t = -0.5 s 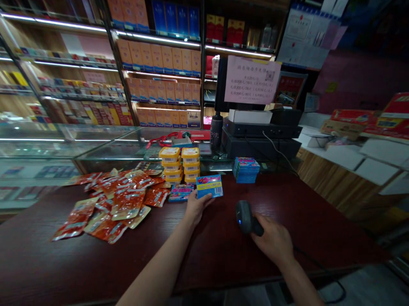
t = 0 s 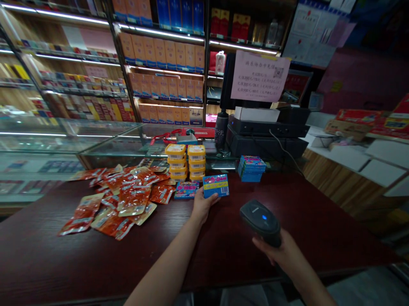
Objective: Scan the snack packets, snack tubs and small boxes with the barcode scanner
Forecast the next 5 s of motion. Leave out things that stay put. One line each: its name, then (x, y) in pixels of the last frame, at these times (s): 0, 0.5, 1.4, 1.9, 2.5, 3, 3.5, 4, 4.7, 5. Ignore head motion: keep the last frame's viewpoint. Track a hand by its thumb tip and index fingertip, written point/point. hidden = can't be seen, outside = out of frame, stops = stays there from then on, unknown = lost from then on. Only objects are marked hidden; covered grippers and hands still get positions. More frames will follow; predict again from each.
black handheld barcode scanner: (261, 222) (268, 223) (258, 212) stops
small blue and pink box: (216, 185) (216, 187) (189, 188) (188, 188) (188, 186) (183, 186) stops
small blue and pink box: (253, 161) (253, 161) (253, 161) (253, 161) (253, 161) (253, 161) (253, 160) (240, 160) (217, 180) (213, 185)
left hand: (219, 194)/(213, 186) (220, 194)/(213, 186) (192, 195)/(193, 193) (193, 196)/(192, 191) (192, 194)/(195, 189) (210, 192)/(214, 189) (255, 166)/(257, 162) (246, 163)/(248, 164) (218, 189)/(212, 184) (212, 193)/(207, 188)
right hand: (252, 237)/(260, 238) (264, 235)/(263, 226) (265, 221)/(264, 213) stops

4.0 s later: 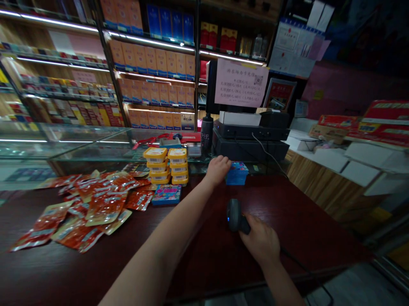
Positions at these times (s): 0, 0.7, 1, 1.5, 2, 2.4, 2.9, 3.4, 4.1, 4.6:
black handheld barcode scanner: (236, 217) (237, 217) (237, 218) (238, 218) (231, 219) (202, 225) (211, 224) (234, 222) stops
small blue and pink box: (223, 164) (196, 185) (192, 190) (187, 190) (167, 192) (165, 193) (166, 194) (168, 196) (170, 193) (166, 193)
left hand: (228, 167)/(230, 168) (194, 194)/(190, 189) (189, 199)/(186, 193) (184, 201)/(178, 194) (168, 201)/(162, 197) (169, 203)/(159, 200) (165, 200)/(159, 199) (167, 201)/(173, 199) (170, 203)/(171, 196) (228, 183)/(233, 177)
right hand: (245, 226)/(242, 216) (244, 227)/(243, 217) (245, 227)/(245, 217) (245, 228)/(245, 218) (232, 231)/(234, 220) (191, 243)/(202, 241) (207, 241)/(212, 227) (241, 230)/(241, 219) (242, 229)/(242, 219) (245, 228)/(241, 218)

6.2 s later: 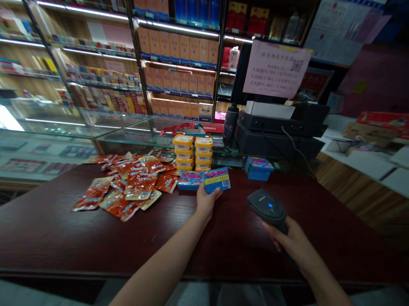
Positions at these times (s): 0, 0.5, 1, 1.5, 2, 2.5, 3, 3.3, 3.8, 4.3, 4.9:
black handheld barcode scanner: (268, 210) (269, 216) (261, 211) (263, 212) (263, 213) (262, 213) (261, 211) (260, 211) (262, 213) (268, 212) (270, 218)
small blue and pink box: (216, 180) (217, 181) (217, 172) (194, 177) (193, 176) (190, 175) stops
small blue and pink box: (260, 163) (260, 163) (260, 163) (260, 163) (260, 163) (260, 163) (262, 161) (255, 162) (222, 176) (216, 182) (216, 182)
left hand: (222, 188)/(213, 181) (223, 188)/(214, 181) (216, 176)/(212, 175) (194, 184)/(197, 180) (196, 184)/(197, 178) (223, 185)/(228, 179) (263, 170)/(269, 168) (258, 167)/(258, 169) (226, 183)/(220, 179) (222, 190)/(213, 184) (221, 190)/(212, 183)
right hand: (263, 222)/(265, 220) (262, 228)/(263, 222) (269, 221)/(268, 213) (270, 222)/(270, 213) (271, 223)/(270, 215) (271, 221)/(269, 209) (271, 222)/(267, 212) (270, 222)/(268, 213) (270, 223)/(269, 214) (268, 225)/(268, 215) unknown

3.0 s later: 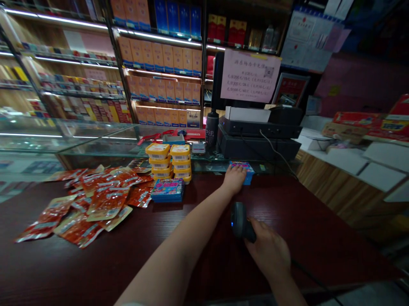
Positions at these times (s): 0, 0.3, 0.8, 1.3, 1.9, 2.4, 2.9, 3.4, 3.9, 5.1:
black handheld barcode scanner: (241, 222) (241, 222) (242, 223) (246, 223) (246, 231) (247, 238) (241, 222) stops
small blue and pink box: (242, 167) (235, 169) (198, 187) (194, 194) (194, 193) (194, 194) (199, 196) (172, 183) (171, 188) (169, 186)
left hand: (243, 176)/(249, 174) (237, 174)/(238, 177) (200, 195)/(196, 190) (197, 203)/(190, 196) (197, 203)/(190, 195) (197, 203)/(190, 195) (201, 205)/(195, 199) (167, 189)/(174, 182) (171, 197)/(170, 189) (160, 196)/(163, 189)
right hand: (251, 233)/(247, 222) (251, 233)/(248, 223) (250, 234)/(249, 224) (244, 238)/(246, 226) unknown

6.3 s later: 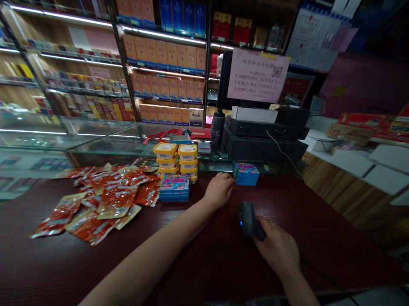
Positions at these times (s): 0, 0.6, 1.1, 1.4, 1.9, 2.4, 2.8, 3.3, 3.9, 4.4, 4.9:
black handheld barcode scanner: (249, 221) (249, 222) (250, 223) (250, 221) (247, 230) (247, 229) (252, 222) (254, 224) (252, 223) stops
small blue and pink box: (247, 169) (246, 171) (197, 194) (193, 200) (193, 198) (195, 199) (179, 175) (179, 185) (178, 182) stops
left hand: (232, 187)/(237, 185) (247, 173)/(249, 178) (199, 204)/(192, 194) (197, 211)/(188, 201) (197, 211)/(188, 201) (198, 210)/(189, 201) (173, 186)/(175, 179) (182, 197)/(181, 186) (180, 196)/(184, 188) (233, 194)/(238, 186) (242, 182)/(244, 178)
right hand: (259, 232)/(255, 221) (259, 232)/(255, 221) (258, 233)/(257, 222) (252, 232)/(253, 224) (239, 249)/(245, 243) (243, 247)/(245, 233) (260, 232)/(259, 221) (260, 233)/(260, 224) (259, 234)/(258, 223) stops

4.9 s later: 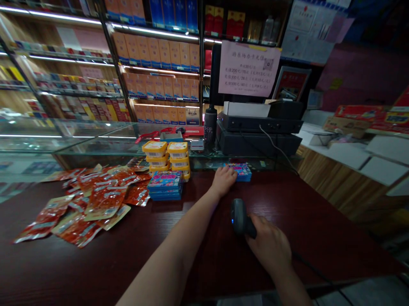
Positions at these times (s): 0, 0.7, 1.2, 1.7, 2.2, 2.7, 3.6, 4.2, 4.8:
black handheld barcode scanner: (241, 218) (242, 219) (240, 222) (238, 230) (242, 223) stops
small blue and pink box: (235, 169) (197, 192) (182, 193) (184, 194) (188, 195) (178, 172) (166, 182) (163, 178) (163, 178)
left hand: (234, 178)/(236, 175) (195, 200)/(192, 197) (187, 205)/(182, 200) (190, 205)/(184, 199) (190, 206)/(186, 202) (163, 188)/(166, 180) (159, 192)/(163, 182) (226, 192)/(235, 180) (233, 178)/(233, 180)
right hand: (251, 231)/(247, 218) (251, 230)/(249, 220) (238, 238)/(240, 227) (228, 251)/(237, 252) (240, 239)/(243, 225) (250, 231)/(251, 220) stops

